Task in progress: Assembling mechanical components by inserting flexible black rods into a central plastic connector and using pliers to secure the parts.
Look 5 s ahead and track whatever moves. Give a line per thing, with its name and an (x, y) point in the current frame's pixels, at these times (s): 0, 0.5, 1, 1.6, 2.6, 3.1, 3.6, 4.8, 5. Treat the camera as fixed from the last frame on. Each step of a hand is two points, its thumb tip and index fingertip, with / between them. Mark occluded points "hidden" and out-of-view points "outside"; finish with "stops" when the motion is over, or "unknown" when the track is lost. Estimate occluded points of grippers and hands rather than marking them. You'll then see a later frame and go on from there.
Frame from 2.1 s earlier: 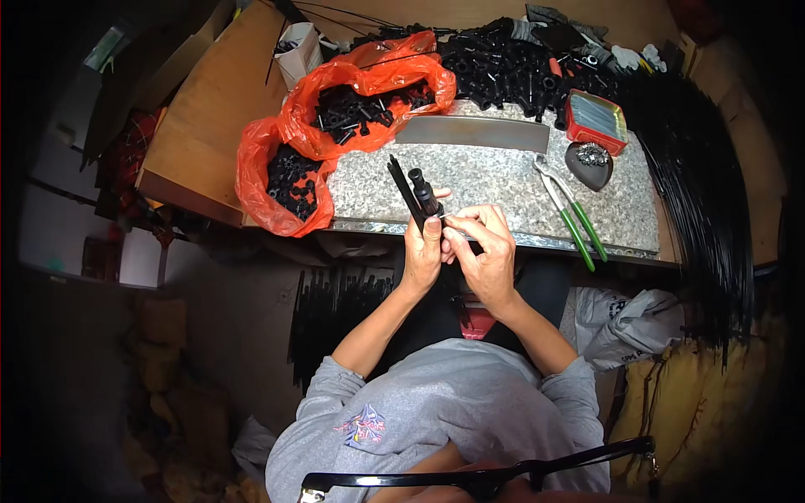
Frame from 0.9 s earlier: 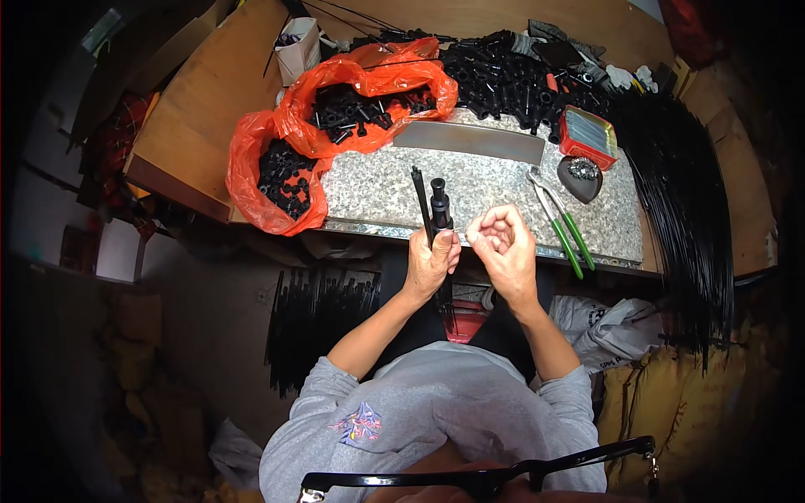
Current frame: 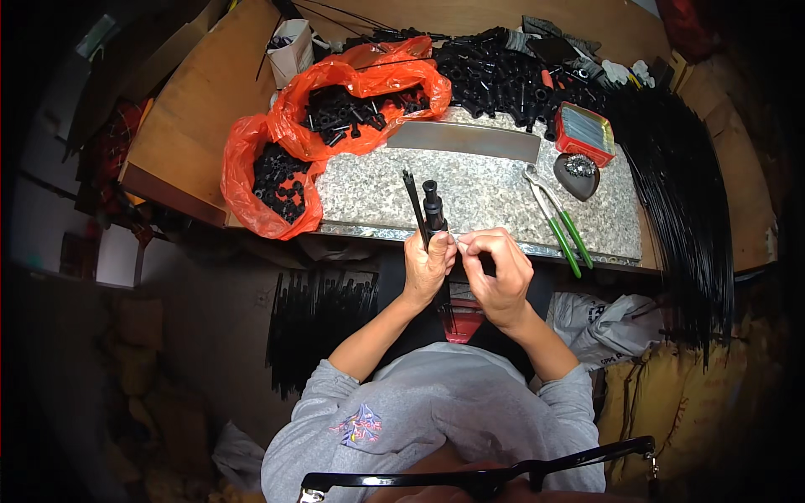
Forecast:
green-handled pliers: (553, 215) (548, 215) (539, 258) (512, 270) (503, 275) (497, 294) (498, 300) (485, 293) (500, 292)
left hand: (442, 231)/(448, 245) (438, 236)/(452, 245) (436, 228)/(450, 241) (448, 230)/(469, 231) (426, 236)/(454, 230) (425, 245)/(454, 234) (425, 250)/(457, 235) (409, 239)/(454, 235) (421, 244)/(464, 238)
right hand: (469, 243)/(480, 243) (539, 229)/(555, 207) (535, 280)/(539, 282) (523, 289)/(527, 272) (530, 303)/(539, 279) (530, 301)/(516, 314) (517, 317)/(509, 312) (486, 324)/(493, 327) (507, 325)/(513, 332)

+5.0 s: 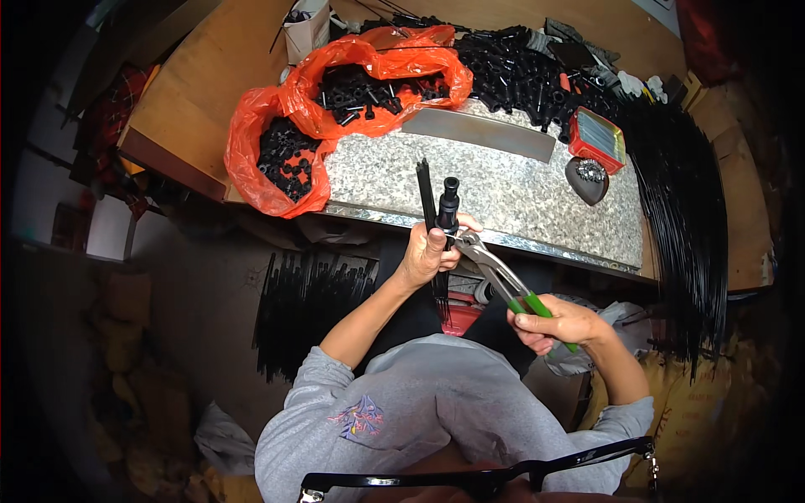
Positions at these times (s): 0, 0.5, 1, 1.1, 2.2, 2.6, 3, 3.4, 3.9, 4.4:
black rod bundle with wired plastic connector: (443, 224) (461, 237) (455, 225) (456, 226) (454, 233) (455, 236) (454, 238) (446, 227) (453, 233) (462, 236)
green-handled pliers: (512, 287) (538, 295) (529, 235) (517, 225) (518, 218) (517, 217) (521, 207) (531, 256) (538, 246) (539, 244)
left hand: (437, 232)/(476, 230) (464, 244)/(495, 237) (449, 235)/(477, 200) (458, 234)/(478, 204) (453, 243)/(478, 216) (461, 243)/(486, 222) (461, 247)/(480, 232) (448, 235)/(459, 243) (449, 243)/(468, 254) (453, 246)/(473, 259)
right hand: (515, 320)/(518, 328) (537, 325)/(553, 337) (495, 271)/(514, 261) (474, 254)/(494, 231) (469, 249)/(491, 232) (471, 248)/(490, 235) (494, 249)/(501, 233) (546, 275)/(546, 243) (555, 250)/(562, 234) (549, 242)/(559, 230)

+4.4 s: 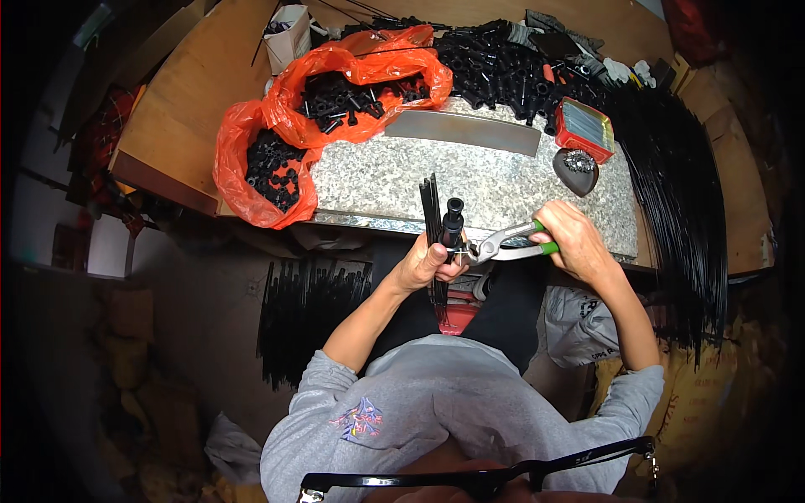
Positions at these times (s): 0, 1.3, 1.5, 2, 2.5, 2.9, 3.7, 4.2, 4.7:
black rod bundle with wired plastic connector: (444, 239) (450, 230) (451, 229) (441, 220) (450, 223) stops
green-handled pliers: (526, 240) (534, 256) (534, 256) (534, 261) (508, 300) (506, 298) (519, 275) (519, 263) (525, 256)
right hand: (536, 237)/(545, 225) (554, 267)/(553, 240) (556, 268)/(557, 251) (542, 296)/(548, 248) (537, 319)/(517, 345) (526, 318)/(516, 324) (525, 301)/(531, 265) (519, 286)/(528, 259) (531, 271)/(539, 244)

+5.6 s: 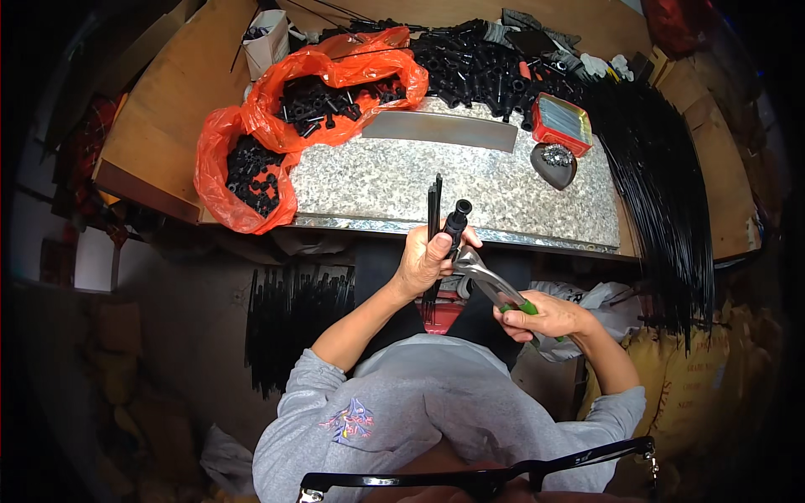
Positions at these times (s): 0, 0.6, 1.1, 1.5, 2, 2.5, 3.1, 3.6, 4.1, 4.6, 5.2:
black rod bundle with wired plastic connector: (447, 235) (428, 221) (429, 220) (430, 219) (432, 218) (436, 218) (431, 218) (422, 222) (401, 217) stops
green-handled pliers: (506, 294) (523, 231) (553, 136) (544, 134) (575, 162) (507, 216) (504, 217) (487, 207) (478, 248) (494, 243) (485, 248)
left hand: (444, 238)/(475, 245) (428, 212)/(459, 217) unknown
right hand: (503, 322)/(502, 330) (511, 253)/(519, 253) (559, 153)/(567, 143) (557, 153)/(561, 137) (549, 165)/(560, 163) (462, 226)/(481, 220) (455, 225)/(474, 220) (451, 228)/(467, 223) (492, 257)/(503, 250) (506, 254)/(514, 237) (495, 262)/(504, 250)

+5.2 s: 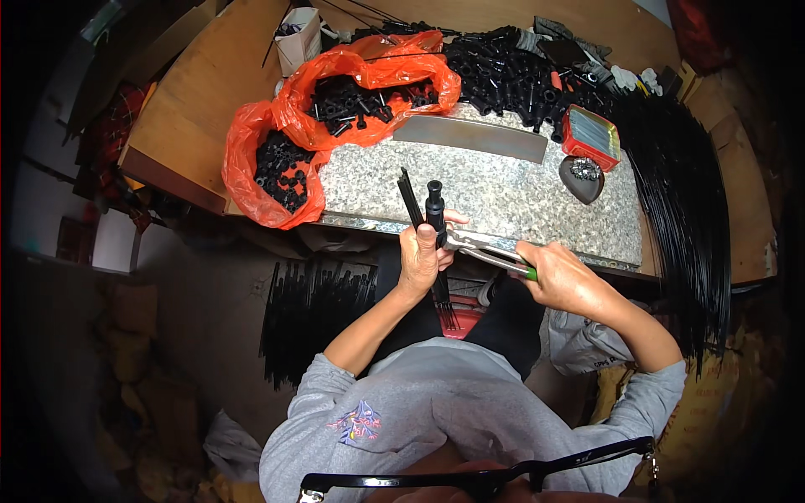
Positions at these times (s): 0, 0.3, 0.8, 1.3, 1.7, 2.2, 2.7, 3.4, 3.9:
black rod bundle with wired plastic connector: (431, 225) (438, 232) (443, 239) (323, 253) (542, 310) (501, 259) (513, 268) stops
green-handled pliers: (511, 258) (529, 272) (532, 287) (550, 211) (548, 202) stops
left hand: (425, 225)/(462, 221) (454, 257)/(470, 217) (476, 254)/(470, 228) (370, 234)/(367, 232) (402, 251)/(416, 262) (478, 277)/(464, 299) (538, 232)/(538, 193) (537, 218)/(521, 199) (336, 169)/(338, 165)
right hand: (519, 272)/(529, 261) (522, 295)/(527, 291) (514, 297)/(524, 306) (540, 262)/(554, 244) (567, 345)/(578, 287) (489, 282)/(495, 265) (543, 231)/(541, 208) (532, 221)/(547, 210) (552, 227)/(575, 209)

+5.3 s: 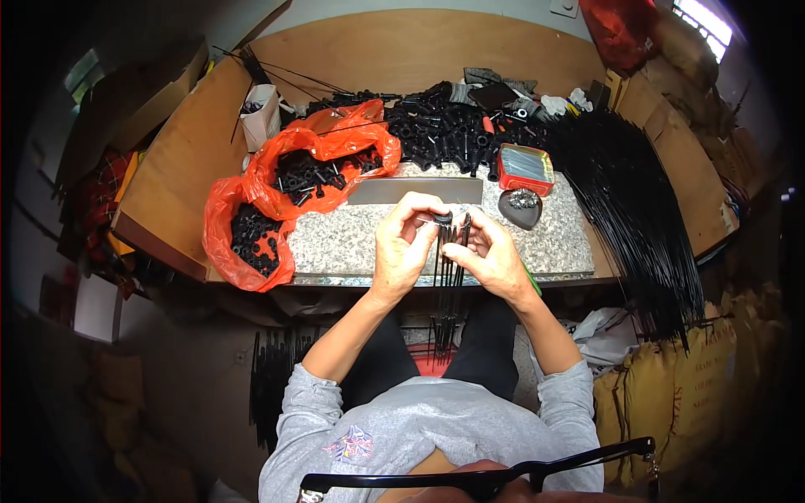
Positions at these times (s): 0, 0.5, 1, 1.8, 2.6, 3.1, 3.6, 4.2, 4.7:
black rod bundle with wired plastic connector: (447, 289) (447, 289) (448, 288) (443, 293) (443, 285) (439, 283) (435, 283) (432, 283) (424, 288)
round black plastic cap: (443, 218) (441, 222) (444, 225) (445, 224) (439, 222) (435, 230) (431, 244) (423, 260) (416, 268)
left hand: (436, 227)/(442, 209) (441, 234)/(437, 210) (436, 234)/(440, 211) (456, 244)/(450, 206) (445, 236)/(446, 217) (436, 241)/(442, 222) (441, 255)/(445, 238) (431, 274)/(444, 260) (424, 276)/(431, 265)
right hand: (446, 252)/(449, 226) (444, 253)/(444, 227) (445, 252)/(439, 235) (444, 251)/(455, 239) (448, 250)/(454, 244) (445, 258)/(450, 250) (439, 264)/(445, 254) (434, 270)/(440, 257) (433, 272)/(445, 256)

